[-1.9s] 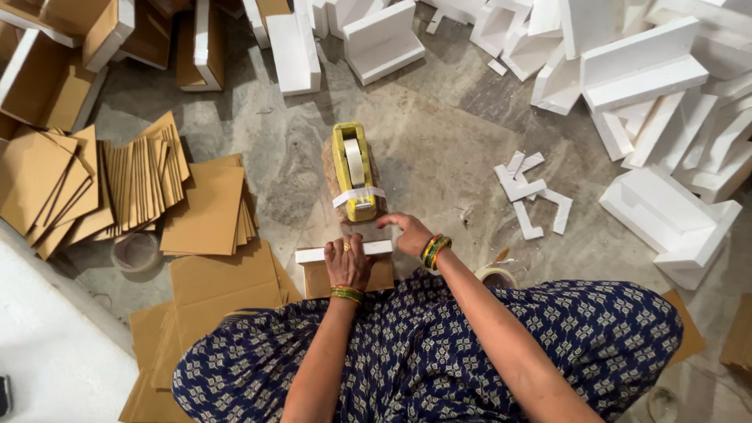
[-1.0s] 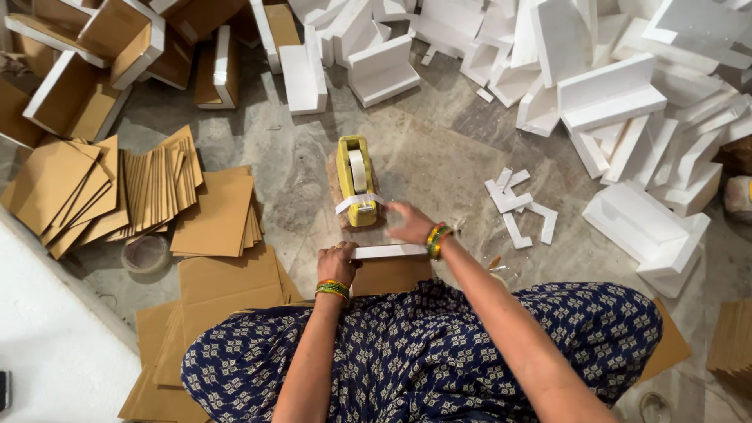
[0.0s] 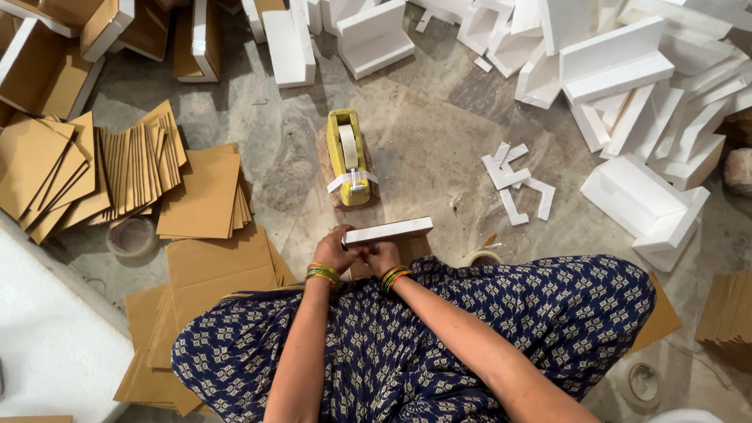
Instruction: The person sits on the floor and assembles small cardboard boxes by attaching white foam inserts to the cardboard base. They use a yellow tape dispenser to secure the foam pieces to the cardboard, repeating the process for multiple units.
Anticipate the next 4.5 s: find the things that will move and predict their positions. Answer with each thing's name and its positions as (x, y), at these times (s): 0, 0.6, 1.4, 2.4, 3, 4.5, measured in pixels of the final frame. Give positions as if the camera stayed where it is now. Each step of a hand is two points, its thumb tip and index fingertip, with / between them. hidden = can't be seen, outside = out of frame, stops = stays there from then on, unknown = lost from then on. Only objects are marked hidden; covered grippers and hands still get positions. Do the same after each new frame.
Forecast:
cardboard-covered foam corner piece: (389, 242) (390, 244) (391, 249) (375, 248) hidden hidden
white L-shaped foam insert: (375, 39) (375, 39) (375, 39) (375, 39) (375, 39) (436, 95)
left hand: (362, 250)/(352, 231) (362, 244)/(354, 230) (377, 250)/(360, 213) (341, 261)/(326, 253) (251, 232)/(229, 219) (246, 213)/(229, 211)
right hand: (361, 251)/(360, 252) (355, 210)/(359, 210) (365, 226)/(372, 221) (398, 242)/(395, 219) outside (435, 132)/(430, 129)

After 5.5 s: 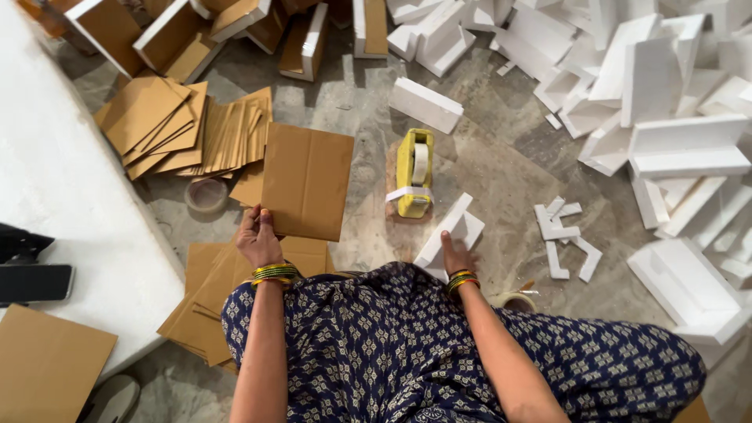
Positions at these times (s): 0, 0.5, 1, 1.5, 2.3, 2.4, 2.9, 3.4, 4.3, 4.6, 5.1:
white L-shaped foam insert: (449, 237) (437, 225) (425, 227) (415, 229) (398, 238) (402, 231) (402, 228) (403, 229) (398, 250) (397, 259) (401, 262)
small creased cardboard sheet: (305, 182) (381, 244) (417, 236) (418, 247) (396, 256) (397, 251) (392, 251) (394, 251) (396, 280) (394, 289) (397, 293)
large creased cardboard sheet: (294, 260) (294, 260) (294, 260) (294, 260) (294, 260) (294, 260) (294, 260) (282, 251) (374, 220) (383, 231) (385, 235)
left hand: (263, 209)/(261, 203) (345, 233)/(348, 226) (384, 254)/(369, 242) (386, 252)/(372, 236) (329, 262)/(311, 246) (291, 299)/(279, 272) (236, 269)/(232, 266) (259, 262)/(234, 245) (334, 234)/(340, 219) (347, 244)/(352, 220) (354, 260)/(354, 229)
right hand: (443, 231)/(454, 229) (428, 251)/(426, 232) (439, 241)/(446, 235) (441, 232)/(460, 223) (420, 248)/(431, 237) (421, 248)/(433, 238) (419, 244)/(430, 232) (420, 245)/(435, 232) (432, 248)/(428, 235) (425, 260)/(422, 245) (426, 261)/(422, 247)

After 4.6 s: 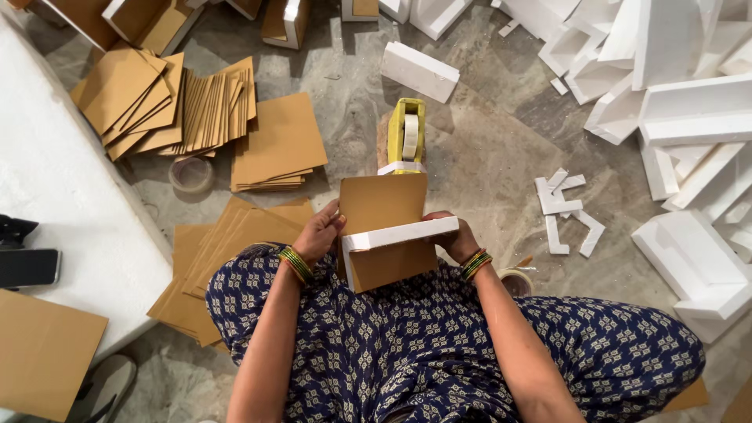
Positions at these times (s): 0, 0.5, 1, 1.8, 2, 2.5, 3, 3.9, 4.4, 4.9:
white L-shaped foam insert: (398, 234) (402, 237) (401, 219) (389, 210) (377, 207) (378, 207) (377, 209) (373, 213) (375, 217) (413, 207)
small creased cardboard sheet: (394, 263) (396, 267) (396, 257) (387, 234) (377, 232) (379, 233) (382, 235) (376, 238) (376, 242) (406, 233)
left hand: (346, 216)/(351, 191) (352, 233)/(354, 201) (364, 248)/(366, 214) (381, 216)/(353, 184) (397, 214)/(390, 188) (395, 217)/(388, 194) (393, 222)/(386, 199) (407, 226)/(381, 204) (406, 226)/(383, 202) (374, 218)/(374, 196)
right hand: (427, 236)/(425, 220) (428, 236)/(425, 222) (426, 237)/(439, 202) (410, 221)/(416, 203) (406, 222)/(410, 206) (413, 168)/(414, 165) (409, 241)/(413, 235) (403, 200)/(408, 201) (411, 221)/(419, 213) (433, 221)/(436, 204)

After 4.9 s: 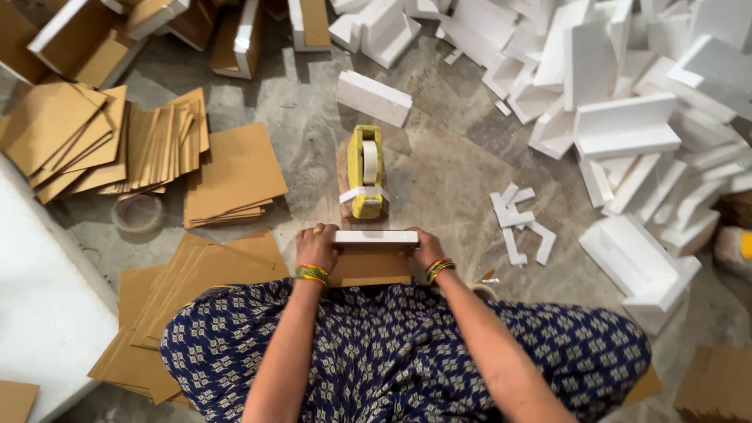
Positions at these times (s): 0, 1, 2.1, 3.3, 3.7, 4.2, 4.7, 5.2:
white L-shaped foam insert: (376, 237) (387, 243) (389, 244) (363, 243) (354, 241) (357, 238) (335, 241) (337, 236)
small creased cardboard sheet: (371, 263) (385, 267) (380, 272) (370, 274) (368, 257) (353, 259) (334, 266) (338, 262)
large creased cardboard sheet: hidden hidden hidden hidden (341, 228) (358, 229) hidden hidden
left hand: (339, 251)/(337, 229) (348, 250)/(349, 235) (357, 254)/(352, 235) (351, 260)/(342, 229) (356, 251)/(355, 225) (289, 208)/(277, 198) (364, 252)/(355, 229) (360, 242)/(362, 224)
right hand: (397, 249)/(398, 233) (358, 267)/(361, 260) (361, 224)/(367, 222) (367, 258)/(377, 232) (379, 252)/(409, 217) (381, 253)/(386, 237) (365, 248)/(365, 239) (365, 189)/(364, 189)

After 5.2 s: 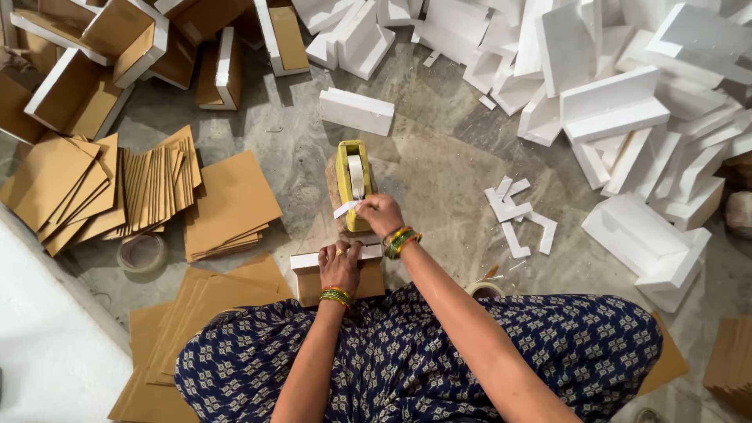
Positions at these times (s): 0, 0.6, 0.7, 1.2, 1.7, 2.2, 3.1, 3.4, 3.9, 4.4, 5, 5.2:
white L-shaped foam insert: (336, 257) (335, 257) (336, 261) (335, 260) (334, 263) (372, 255) (384, 254) (386, 255) (391, 259) stops
small creased cardboard sheet: (341, 283) (340, 283) (339, 286) (339, 287) (339, 288) (376, 280) (382, 279) (377, 283) (396, 279) (382, 283) stops
left hand: (360, 260)/(360, 241) (359, 269)/(358, 243) (365, 276)/(356, 246) (368, 269)/(352, 248) (369, 272)/(354, 251) (375, 264)/(373, 243) (356, 266)/(356, 244) (355, 268)/(354, 249) (361, 274)/(358, 251) stops
right hand: (357, 207)/(357, 206) (368, 280)/(380, 270) (374, 268)/(382, 265) (365, 242)/(367, 243) (370, 250)/(379, 250) (412, 260)/(399, 246) (360, 200)/(367, 199) (369, 275)/(369, 268) (367, 280)/(365, 276) (369, 243)/(375, 236) (362, 245)/(371, 248) (363, 247)/(374, 249)

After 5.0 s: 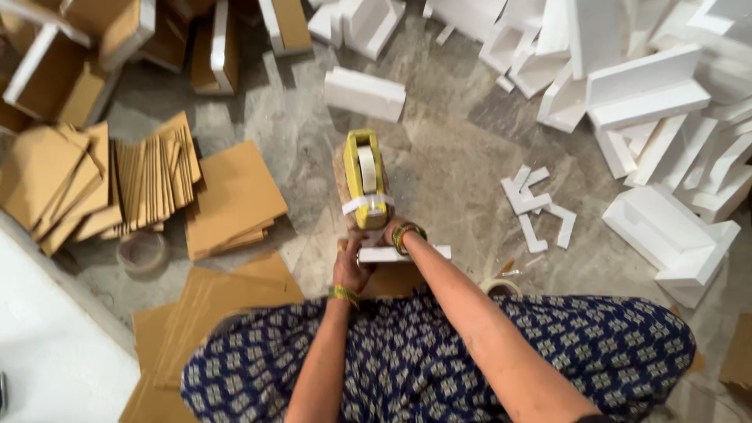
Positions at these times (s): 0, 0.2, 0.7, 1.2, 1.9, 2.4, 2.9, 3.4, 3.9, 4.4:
white L-shaped foam insert: (403, 254) (401, 256) (432, 238) outside hidden hidden hidden hidden hidden hidden
white L-shaped foam insert: (364, 94) (364, 94) (364, 94) (364, 94) (430, 193) (388, 271) (374, 246) (371, 247) (372, 257) (375, 251)
small creased cardboard sheet: (394, 280) (392, 282) (433, 266) outside hidden hidden hidden hidden hidden hidden
small creased cardboard sheet: (235, 196) (235, 196) (235, 196) (235, 196) (219, 201) (313, 247) (387, 271) (384, 266) (377, 279) (373, 275)
left hand: (376, 266)/(367, 241) (377, 271)/(377, 249) (384, 271)/(349, 237) (291, 234)/(261, 210) (274, 210)/(250, 198) (245, 238)/(255, 238) (359, 289)/(345, 286) (348, 288)/(328, 285) (339, 271)/(337, 264) (337, 273)/(335, 260)
right hand: (369, 237)/(378, 239) (370, 239)/(382, 240) (462, 258)/(461, 235) (468, 17)/(463, 22) (419, 205)/(433, 171) (386, 242)/(392, 219) (422, 255)/(426, 242) (413, 237)/(422, 216) (408, 257)/(410, 235) (392, 254)/(384, 244)

